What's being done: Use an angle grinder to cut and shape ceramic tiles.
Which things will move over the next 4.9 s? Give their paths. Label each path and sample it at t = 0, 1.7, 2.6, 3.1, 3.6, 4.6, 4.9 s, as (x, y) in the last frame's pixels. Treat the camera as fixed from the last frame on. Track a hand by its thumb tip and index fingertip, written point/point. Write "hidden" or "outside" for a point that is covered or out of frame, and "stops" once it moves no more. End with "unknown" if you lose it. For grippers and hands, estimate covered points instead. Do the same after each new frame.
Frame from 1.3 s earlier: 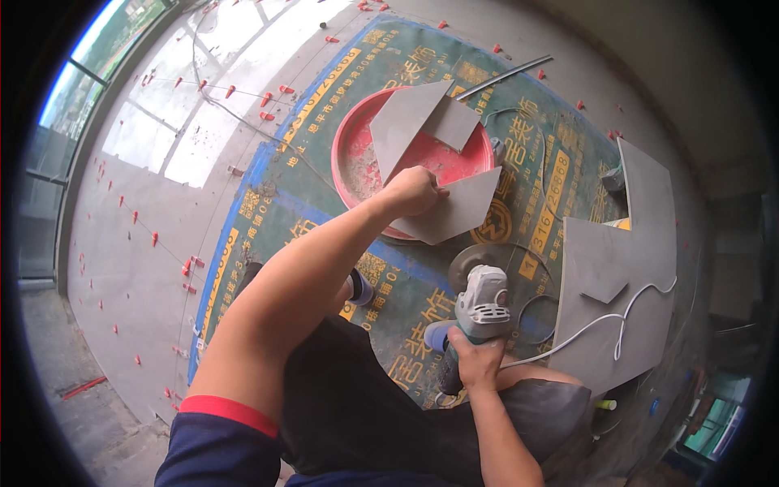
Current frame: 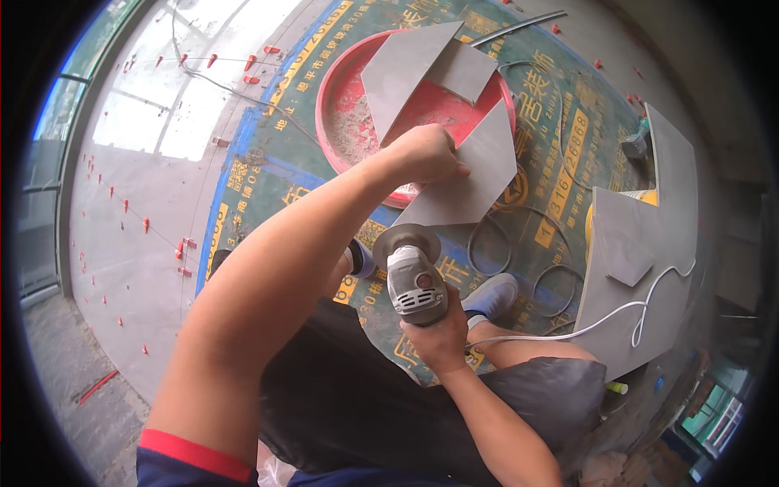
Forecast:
angle grinder: (416, 286) (465, 280) (459, 280) (454, 278) (502, 287) (493, 270) (456, 279)
left hand: (463, 175)/(448, 165) (466, 168)/(451, 164) (466, 169)/(451, 162) (464, 166)/(449, 164) (459, 158)/(452, 162) stops
right hand: (407, 316)/(433, 284) (437, 304)/(464, 286) (429, 306)/(456, 286) (431, 306)/(459, 281) (472, 306)/(495, 287) (464, 292)/(482, 272) (438, 305)/(463, 283)

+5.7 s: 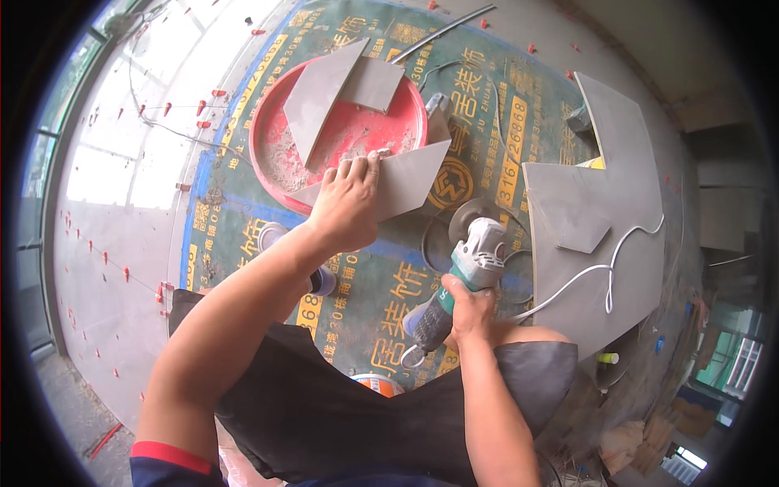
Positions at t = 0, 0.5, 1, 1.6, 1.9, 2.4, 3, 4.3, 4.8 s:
angle grinder: (469, 268) (426, 281) (432, 265) (443, 259) (434, 269) (453, 255) (448, 251) (426, 291) (424, 294)
grey trapezoid tile: (381, 183) (355, 202) (359, 202) (358, 202) (357, 201) (356, 201) (355, 201) (330, 128) (338, 133)
left hand: (365, 213)/(373, 152) (326, 219)/(360, 165) (326, 221)/(360, 167) unknown
right hand: (447, 281)/(466, 258) (408, 310)/(425, 287) (413, 295)/(427, 269) (427, 287)/(435, 262) (418, 302)/(429, 274) (434, 278)/(440, 254) (429, 275)/(438, 253) (404, 334)/(411, 301) (401, 331)/(409, 297)

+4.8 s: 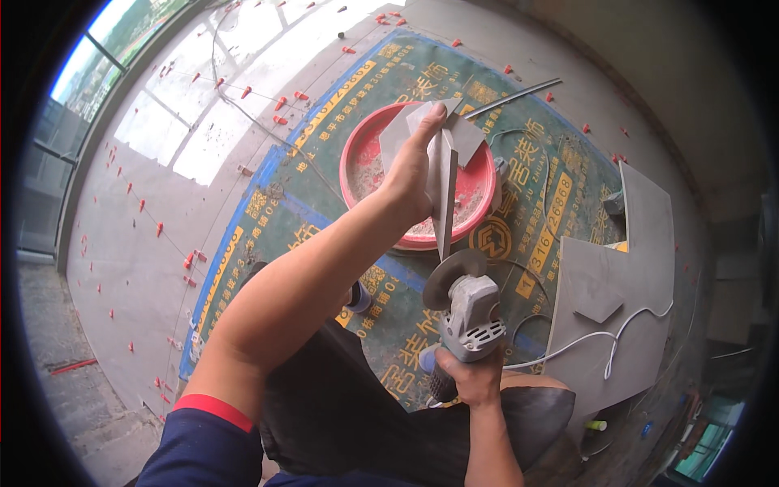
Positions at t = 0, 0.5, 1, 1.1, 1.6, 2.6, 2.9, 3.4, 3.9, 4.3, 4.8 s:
angle grinder: (469, 323) (475, 320) (468, 322) (468, 323) (467, 320) (541, 340) (537, 341) (545, 325) (587, 348) (591, 364) (510, 337)
grey trapezoid tile: (444, 180) (438, 179) (445, 180) (445, 180) (440, 179) (386, 129) (394, 133) (409, 133) stops
grey trapezoid tile: (595, 296) (595, 296) (595, 296) (595, 296) (595, 296) (595, 296) (595, 296) (595, 296) (598, 296) (546, 249) (465, 213)
left hand: (436, 100)/(463, 135) (437, 96)/(462, 129) (442, 104)/(464, 137) (442, 103)/(464, 137) (436, 101)/(453, 135) (371, 135)/(401, 143) (380, 132)/(403, 146) (409, 146)/(444, 146) (559, 308)/(586, 269) (506, 273)/(519, 217) (456, 224)/(449, 184)
right hand: (443, 349)/(456, 323) (449, 352)/(461, 323) (442, 353)/(455, 326) (442, 354)/(454, 325) (441, 353)/(453, 325) (527, 359)/(531, 331) (519, 363)/(520, 335) (520, 359)/(524, 329) (555, 367)/(573, 353) (562, 378)/(572, 359) (478, 356)/(491, 338)

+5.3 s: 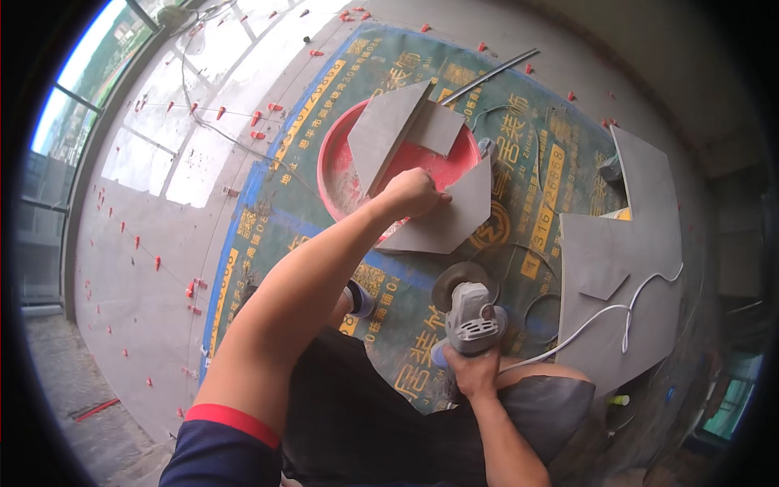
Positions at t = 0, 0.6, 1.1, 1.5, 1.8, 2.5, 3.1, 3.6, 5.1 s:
angle grinder: (470, 320) (422, 319) (406, 312) (424, 309) (448, 307) (438, 307) (411, 309) (464, 302) (454, 300)
right hand: (447, 346)/(470, 320) (410, 346)/(433, 324) (400, 338)/(422, 314) (408, 334)/(432, 311) (424, 329)/(448, 313) (414, 333)/(437, 314) (400, 335)/(425, 312) (440, 325)/(462, 307) (433, 323)/(453, 305)

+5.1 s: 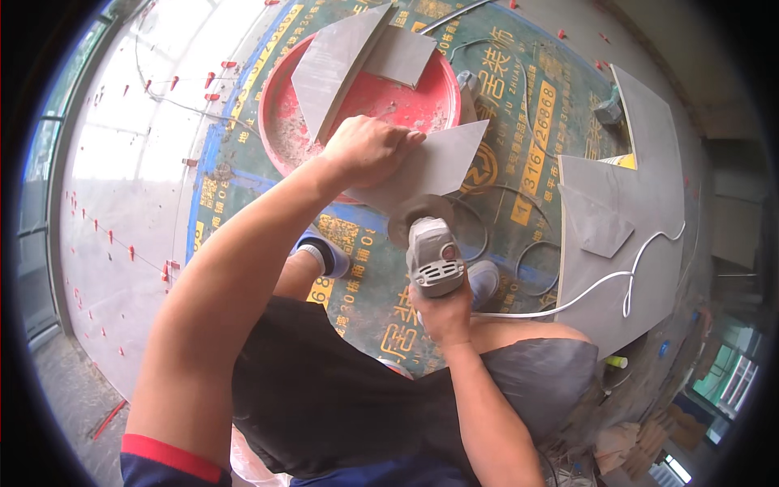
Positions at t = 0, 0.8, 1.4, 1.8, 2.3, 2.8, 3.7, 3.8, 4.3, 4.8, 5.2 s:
angle grinder: (435, 258) (437, 259) (454, 253) (458, 251) (473, 269) (467, 277) (421, 266) (427, 267) (471, 260) (442, 263) (455, 262)
left hand: (417, 137)/(395, 153) (418, 136)/(393, 152) (418, 132)/(386, 156) (413, 135)/(393, 142) (374, 209)/(382, 139) (372, 196)/(391, 145) (371, 198)/(387, 146) (369, 199)/(388, 146) (367, 198)/(386, 147) (370, 194)/(386, 146) (362, 199)/(386, 146)
right hand: (411, 287)/(433, 264) (415, 289)/(436, 262) (428, 281)/(451, 255) (428, 280)/(451, 254) (443, 286)/(469, 262) (437, 308)/(456, 278) (402, 309)/(433, 274) (407, 308)/(440, 274) (440, 296)/(455, 274) (415, 303)/(448, 269) (426, 304)/(455, 273)

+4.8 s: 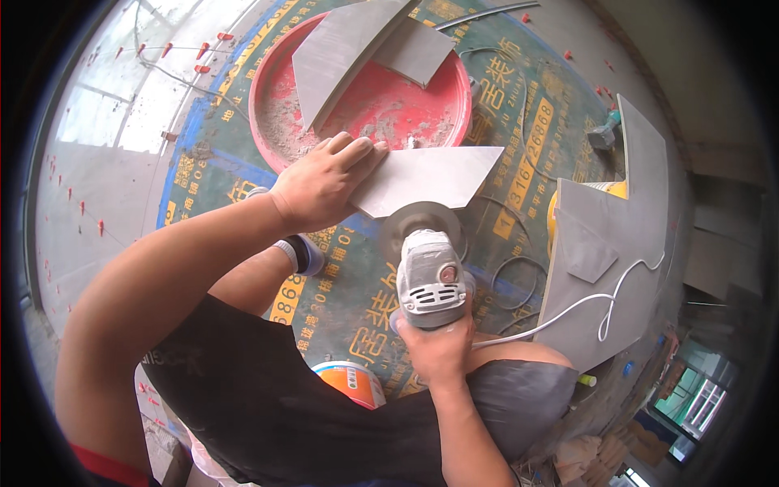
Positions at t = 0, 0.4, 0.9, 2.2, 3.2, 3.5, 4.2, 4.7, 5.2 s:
angle grinder: (430, 275) (443, 276) (458, 273) (470, 277) (431, 280) (425, 282) (469, 277) (446, 277) (428, 279)
right hand: (398, 315)/(435, 283) (409, 316)/(441, 287) (421, 314)/(451, 289) (440, 312)/(453, 292) (404, 325)/(439, 298) (397, 329)/(434, 301) (436, 318)/(459, 292) (414, 324)/(448, 293) (402, 328)/(439, 299)

